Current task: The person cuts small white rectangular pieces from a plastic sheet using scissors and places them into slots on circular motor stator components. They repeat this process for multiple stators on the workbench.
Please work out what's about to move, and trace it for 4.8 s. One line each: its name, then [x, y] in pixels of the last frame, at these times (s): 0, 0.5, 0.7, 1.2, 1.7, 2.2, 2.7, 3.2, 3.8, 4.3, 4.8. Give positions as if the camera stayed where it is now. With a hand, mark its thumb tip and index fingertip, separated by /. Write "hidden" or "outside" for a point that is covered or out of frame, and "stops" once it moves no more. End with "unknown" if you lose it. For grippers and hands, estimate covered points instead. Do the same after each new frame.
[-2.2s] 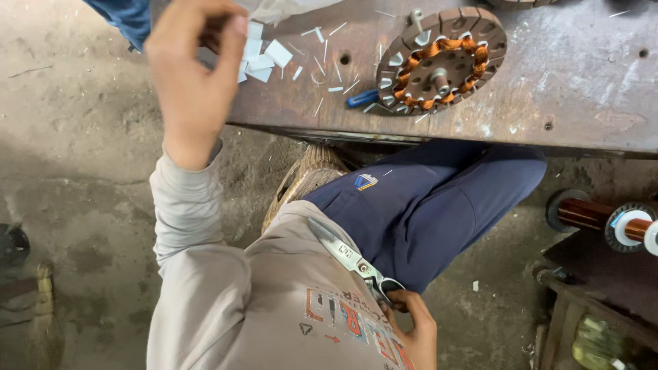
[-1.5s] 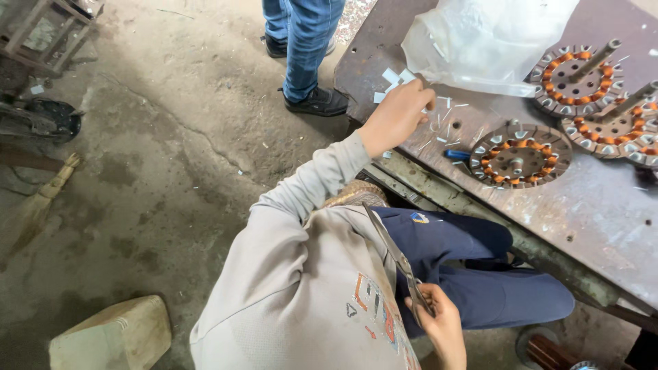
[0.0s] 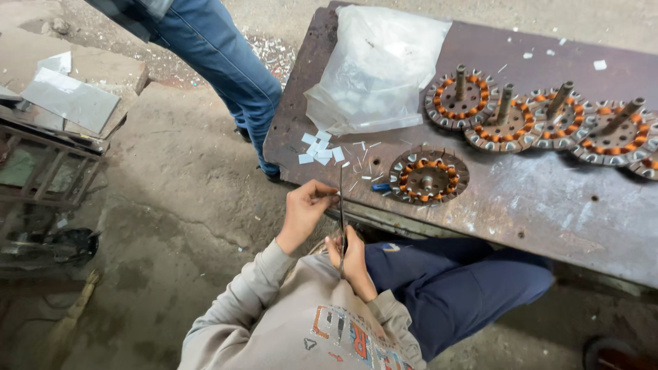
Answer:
large metal scissors: [342, 218] [349, 227] [350, 232] [351, 232] [353, 230] [356, 227] [355, 223] [351, 227] [347, 229] [357, 234] [351, 240]
small white plastic piece: [337, 193] [349, 200] [351, 204] [352, 204] [352, 210] [346, 202] [340, 189] [353, 168] [348, 176] [359, 185] [353, 185]
left hand: [332, 199]/[334, 192] [342, 202]/[344, 197] [342, 204]/[344, 200] [341, 203]/[345, 200] [343, 210]/[346, 205] [343, 207]/[344, 198] [335, 194]/[331, 190] [346, 180]/[352, 173] [351, 180]/[354, 169] [356, 188]/[360, 175] [349, 187]/[351, 173]
right hand: [325, 238]/[339, 239] [333, 236]/[342, 236] [329, 239]/[345, 233] [336, 236]/[346, 230] [336, 235]/[350, 229] [338, 234]/[349, 237] [335, 242]/[345, 242] [333, 247]/[341, 244] [330, 256]/[335, 257] [337, 254]/[350, 263] [337, 255]/[344, 259]

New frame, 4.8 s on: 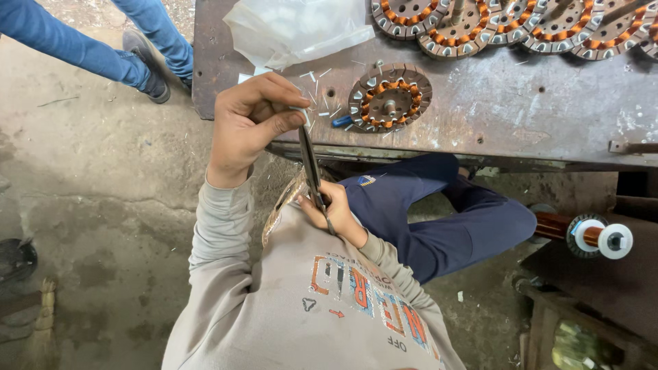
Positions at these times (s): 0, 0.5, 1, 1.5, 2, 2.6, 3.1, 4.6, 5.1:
large metal scissors: [313, 180] [317, 169] [325, 166] [333, 162] [314, 151] [321, 162] [359, 234] [357, 240] [357, 240]
small white plastic piece: [305, 115] [262, 101] [266, 81] [257, 55] [272, 56] [305, 83] [278, 83] [395, 178] [363, 180]
left hand: [301, 118]/[299, 100] [273, 109]/[273, 91] [277, 87]/[270, 75] [266, 61]/[260, 41] [273, 64]/[262, 38] [302, 98]/[291, 79] [283, 95]/[275, 77] [385, 180]/[385, 178] [355, 176]/[348, 168]
right hand: [301, 198]/[309, 200] [297, 196]/[310, 201] [301, 193]/[313, 199] [307, 186]/[318, 192] [294, 186]/[307, 180] [301, 181]/[308, 180] [386, 260]/[385, 250] [399, 181]/[400, 175] [362, 189]/[370, 174]

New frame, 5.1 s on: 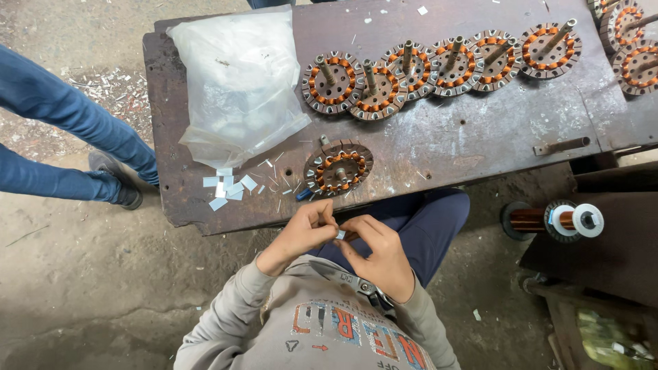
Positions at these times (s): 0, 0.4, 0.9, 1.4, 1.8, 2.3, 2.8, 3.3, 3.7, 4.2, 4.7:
large metal scissors: [364, 286] [364, 286] [364, 286] [364, 286] [364, 286] [364, 286] [364, 286] [364, 286] [367, 286] [377, 286] [341, 258]
copper-wound stator with shaft: [338, 170] [338, 170] [347, 168] [357, 167] [365, 174] [357, 184] [354, 192] [344, 174] [346, 163] stops
small white plastic piece: [340, 234] [339, 207] [358, 166] [360, 158] [368, 173] [364, 184] [358, 184] [338, 156] [335, 149] stops
small white plastic piece: [249, 182] [249, 182] [249, 182] [249, 182] [249, 182] [249, 182] [249, 182] [249, 182] [249, 182] [263, 183] [281, 214]
left hand: [335, 231]/[326, 226] [304, 189]/[296, 176] [336, 184]/[321, 154] [347, 182]/[349, 158] [355, 192]/[362, 168] [358, 197]/[352, 178] [357, 205]/[351, 184] [335, 166]/[332, 152] [314, 164]/[310, 146] [267, 187]/[262, 178] [273, 217]/[275, 201]
right hand: [341, 243]/[343, 228] [340, 213]/[347, 205] [355, 174]/[363, 170] [357, 171]/[361, 163] [368, 185]/[376, 177] [364, 194]/[371, 174] [364, 197]/[367, 185] [371, 216]/[373, 202] [386, 310]/[383, 290] [401, 317]/[402, 300] [351, 295]/[365, 285]

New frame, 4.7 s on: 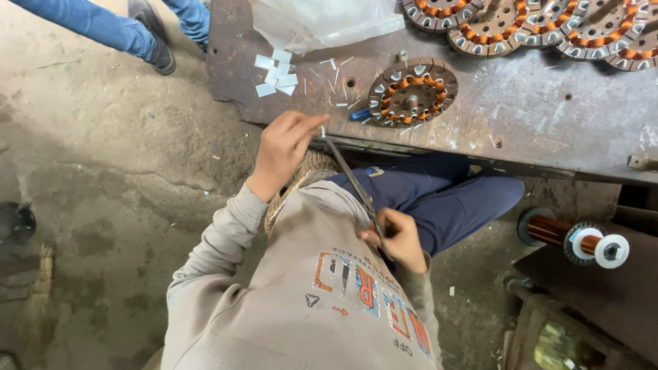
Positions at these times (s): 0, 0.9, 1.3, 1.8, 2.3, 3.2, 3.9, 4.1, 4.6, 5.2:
large metal scissors: [364, 197] [331, 164] [338, 162] [343, 164] [343, 165] [346, 172] [342, 171] [343, 169] [346, 169] [343, 178]
small white plastic piece: [323, 131] [311, 131] [322, 123] [332, 129] [333, 132] [332, 133] [321, 118] [308, 97] [307, 94] [330, 112]
left hand: [314, 131]/[323, 114] [315, 133]/[314, 122] [322, 131]/[322, 119] [326, 137]/[325, 127] [326, 140]/[325, 131] [327, 139]/[325, 130] [319, 118]/[314, 110] [313, 104]/[311, 89] [312, 101]/[310, 90] [321, 106]/[322, 97]
right hand: [362, 236]/[379, 232] [320, 187]/[337, 186] [323, 187]/[342, 185] [327, 184]/[345, 181] [333, 179]/[347, 179] [331, 183]/[352, 189] [327, 188]/[347, 192] [327, 190]/[345, 193] [330, 193]/[343, 195] [326, 207]/[344, 206]

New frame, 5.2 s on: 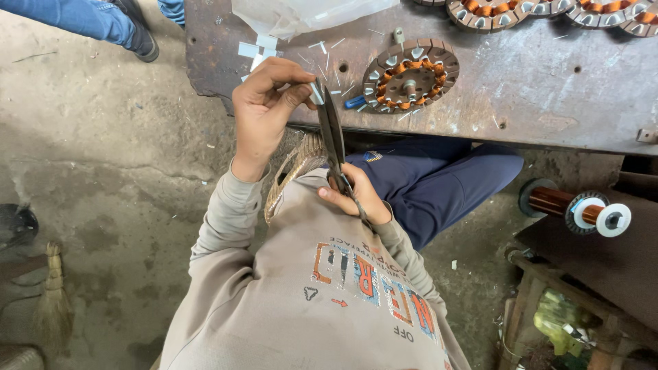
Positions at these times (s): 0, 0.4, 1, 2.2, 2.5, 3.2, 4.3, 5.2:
large metal scissors: [335, 162] [334, 166] [338, 168] [337, 171] [335, 172] [340, 171] [362, 206] [362, 206]
small white plastic piece: [317, 94] [313, 93] [329, 109] [313, 97] [327, 107] [331, 106] [403, 159] [398, 166]
left hand: [307, 87]/[308, 77] [306, 85]/[310, 77] [318, 100]/[328, 89] [311, 97]/[303, 81] [320, 104]/[315, 90] [321, 107]/[318, 91] [391, 161]/[397, 151] [391, 165]/[395, 161]
right hand: [318, 193]/[337, 190] [320, 198]/[337, 197] [325, 189]/[334, 194] [327, 212]/[334, 195] [323, 207]/[335, 194] [327, 197]/[340, 193] [404, 175]/[406, 167] [406, 167]/[407, 162]

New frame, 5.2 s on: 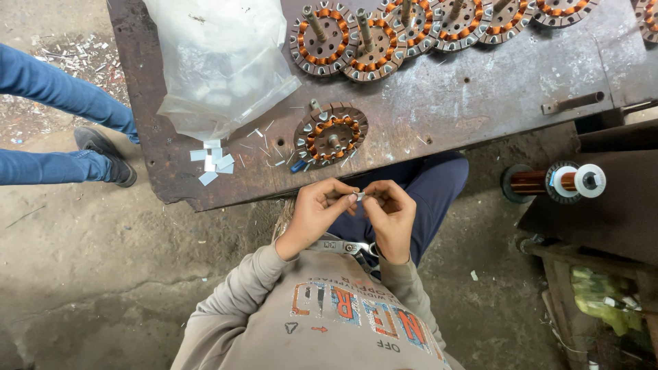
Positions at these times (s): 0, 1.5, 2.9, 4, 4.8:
copper-wound stator with shaft: [331, 136] [346, 143] [348, 151] [347, 157] [334, 126]
small white plastic piece: [359, 196] [347, 134] [352, 160] [356, 160] [338, 108]
left hand: [352, 198]/[355, 193] [337, 129]/[340, 121] [351, 164]/[346, 138] [352, 166]/[347, 145] [239, 148]/[231, 136]
right hand: [365, 195]/[365, 190] [351, 134]/[358, 129] [352, 161]/[362, 136] [354, 158]/[363, 144] [379, 270]/[380, 249]

